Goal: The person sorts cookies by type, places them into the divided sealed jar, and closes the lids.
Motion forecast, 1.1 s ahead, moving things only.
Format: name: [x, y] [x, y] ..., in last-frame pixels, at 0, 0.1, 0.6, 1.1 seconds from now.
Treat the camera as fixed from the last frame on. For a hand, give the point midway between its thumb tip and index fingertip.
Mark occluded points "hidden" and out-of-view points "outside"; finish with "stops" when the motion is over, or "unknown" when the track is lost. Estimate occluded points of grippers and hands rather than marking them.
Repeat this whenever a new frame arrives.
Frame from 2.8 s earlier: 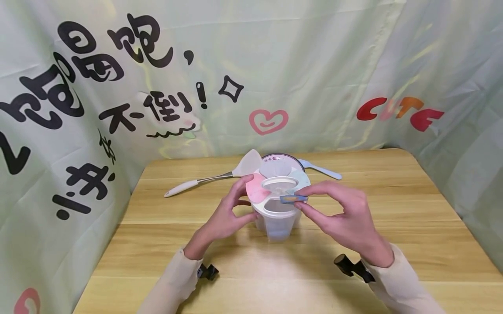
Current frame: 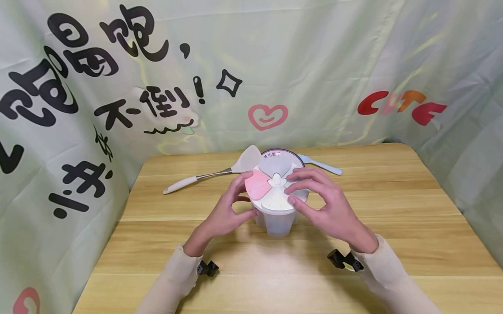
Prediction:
right hand: [294, 198] [293, 199] [285, 201] [283, 202]

